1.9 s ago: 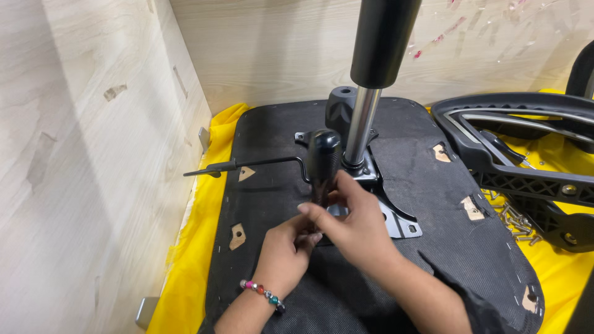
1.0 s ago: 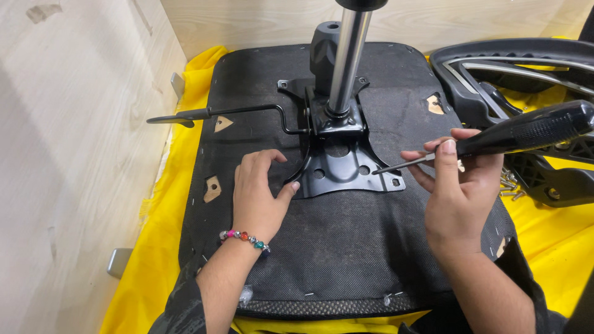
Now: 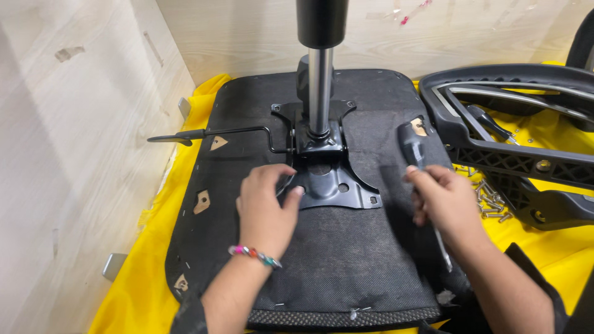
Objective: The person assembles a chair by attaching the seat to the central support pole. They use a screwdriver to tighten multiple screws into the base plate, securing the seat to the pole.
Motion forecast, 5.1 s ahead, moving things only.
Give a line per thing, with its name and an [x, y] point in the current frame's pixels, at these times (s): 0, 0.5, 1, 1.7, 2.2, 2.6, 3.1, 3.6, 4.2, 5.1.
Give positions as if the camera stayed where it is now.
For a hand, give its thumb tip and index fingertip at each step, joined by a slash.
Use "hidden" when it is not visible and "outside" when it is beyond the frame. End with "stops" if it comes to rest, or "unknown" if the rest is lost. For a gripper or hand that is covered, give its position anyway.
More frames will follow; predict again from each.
large black-handled screwdriver: [420, 181] [357, 214] [342, 198] [339, 205] [341, 203] [339, 203] [334, 202] [328, 199] [323, 194] [283, 174]
silver screw: hidden hidden hidden hidden hidden hidden [377, 189] [375, 191] [378, 185] [366, 184]
left hand: [296, 194]/[288, 177] [357, 180]/[370, 199] [331, 161]/[346, 184] [332, 170]/[345, 191] [334, 169]/[348, 191] [333, 168]/[345, 190] [332, 172]/[344, 180] [323, 168]/[337, 177] [333, 178]/[325, 173] [305, 171]/[291, 173]
right hand: [411, 172]/[406, 185] [377, 238]/[363, 218] [507, 206]/[504, 195] [466, 214]/[470, 194] [471, 208]/[474, 201] [506, 157]/[504, 161] [365, 198]/[362, 188] [370, 196]/[377, 191] [378, 191]/[378, 180] [370, 194]/[376, 188]

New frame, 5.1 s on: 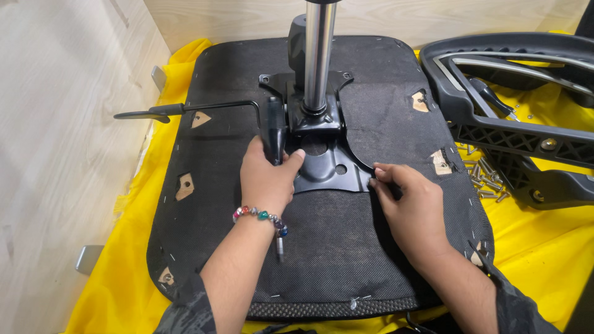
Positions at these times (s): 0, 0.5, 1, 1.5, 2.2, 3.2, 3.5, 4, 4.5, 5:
large black-handled screwdriver: [276, 158] [289, 148] [277, 149] [285, 145] [506, 121] [480, 152] [444, 113] [408, 121] [355, 143] [451, 122]
silver screw: [374, 172] [381, 173] [388, 174] [394, 165] stops
left hand: [301, 154]/[284, 157] [297, 157]/[280, 142] [288, 156]/[279, 146] [293, 117]/[290, 129] [292, 147]/[265, 123] [285, 155]/[288, 145] [286, 157]/[281, 144] [378, 108]/[407, 106] [373, 157]/[396, 150] [487, 138]/[445, 141]
right hand: [374, 180]/[381, 173] [367, 190]/[368, 182] [396, 168]/[395, 165] [403, 153]/[400, 141] [484, 124]/[444, 158] [420, 153]/[430, 138] [396, 140]/[394, 143] [369, 131]/[366, 126] [346, 165]/[348, 166] [400, 150]/[391, 151]

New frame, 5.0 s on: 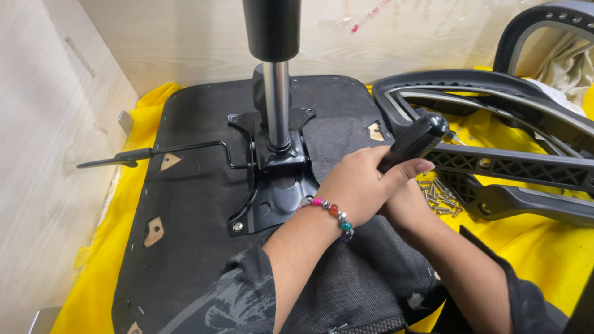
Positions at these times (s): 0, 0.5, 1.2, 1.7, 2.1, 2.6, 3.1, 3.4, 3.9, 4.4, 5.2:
large black-handled screwdriver: [399, 156] [379, 160] [425, 151] [386, 175] [382, 179] [379, 173] stops
silver screw: [363, 191] [363, 191] [363, 191] [363, 191] [363, 191] [355, 193] [367, 181] [353, 205] [351, 205] [346, 208] [352, 202]
left hand: [430, 167]/[402, 169] [399, 177]/[387, 170] [355, 221]/[360, 179] [346, 220]/[350, 200] [344, 219]/[347, 200] [345, 219]/[349, 199] [343, 222]/[338, 192] [339, 219]/[339, 192] [352, 227]/[339, 190] [346, 225]/[342, 192] [341, 220]/[339, 193]
right hand: [367, 177]/[360, 179] [354, 185]/[353, 181] [381, 159]/[376, 181] [373, 184]/[381, 176] [372, 182]/[387, 165] [359, 191]/[360, 180] [367, 187]/[373, 183] [357, 201]/[350, 191] [348, 209]/[350, 200] [348, 213]/[351, 205] [358, 200]/[355, 191]

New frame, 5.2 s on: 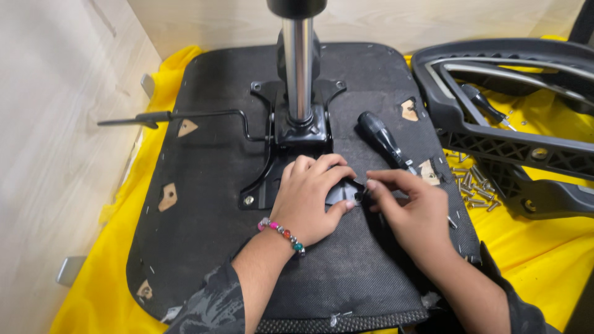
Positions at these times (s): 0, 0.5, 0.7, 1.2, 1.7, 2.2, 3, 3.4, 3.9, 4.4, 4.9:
large black-handled screwdriver: [398, 159] [398, 159] [398, 159] [398, 159] [398, 159] [403, 166] [448, 139] [435, 139] [392, 138] [367, 139] [418, 128]
silver screw: [366, 189] [363, 187] [358, 191] [357, 195] [356, 199] [358, 198] [359, 199] [359, 199] [362, 204] [364, 210] hidden
left hand: [351, 207]/[352, 178] [352, 206]/[352, 177] [353, 206]/[352, 176] [353, 209]/[352, 179] [357, 213]/[354, 182] [356, 210]/[354, 180] [358, 209]/[356, 180] [355, 206]/[354, 178] [473, 157]/[398, 106] [400, 123]/[386, 131] [441, 164]/[409, 134]
right hand: [373, 187]/[370, 176] [365, 193]/[366, 180] [361, 196]/[361, 183] [359, 201]/[363, 195] [360, 202]/[362, 190] [402, 183]/[421, 166] [400, 161]/[411, 141] [390, 168]/[400, 148] [363, 179]/[369, 153] [457, 88]/[412, 85] [405, 130]/[424, 95]

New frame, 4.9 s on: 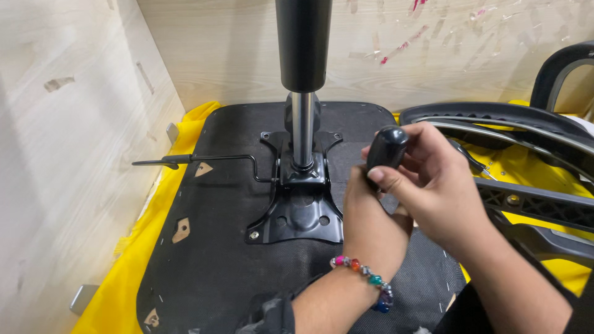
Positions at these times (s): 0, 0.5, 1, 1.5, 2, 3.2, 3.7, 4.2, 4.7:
large black-handled screwdriver: [381, 167] [396, 164] [406, 166] [396, 158] [396, 155] [398, 147] [392, 165] [427, 197] [441, 189]
left hand: [411, 198]/[385, 173] [415, 199]/[411, 183] [415, 227]/[418, 211] [403, 198]/[397, 177] [418, 206]/[415, 203] [412, 194]/[410, 184] [402, 215]/[392, 216] [392, 238]/[382, 204] [287, 164]/[271, 158]
right hand: [377, 170]/[391, 143] [386, 168]/[359, 155] [385, 148]/[420, 190] [430, 121]/[404, 149] [391, 130]/[409, 172] [384, 118]/[379, 172] [409, 121]/[390, 161] [488, 146]/[455, 171] [482, 171]/[462, 179]

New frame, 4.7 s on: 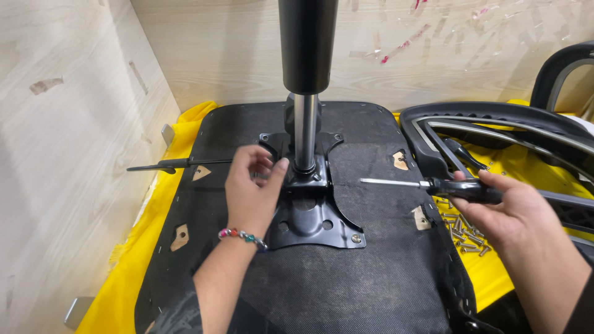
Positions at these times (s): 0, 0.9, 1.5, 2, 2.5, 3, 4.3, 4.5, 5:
large black-handled screwdriver: [445, 187] [394, 177] [371, 169] stops
left hand: [286, 163]/[269, 157] [322, 152]/[308, 141] [323, 157]/[307, 152] [314, 151]/[310, 147] [315, 152]/[310, 148] [315, 150]/[310, 147] [314, 151]/[305, 150] [314, 150]/[305, 153] [319, 147]/[308, 148]
right hand: [484, 168]/[464, 177] [373, 146]/[376, 157] [332, 152]/[341, 152] [321, 154]/[328, 149] [317, 153]/[324, 135] [317, 151]/[322, 149] [330, 159]/[339, 143] [378, 166]/[390, 150] [309, 188]/[323, 156]

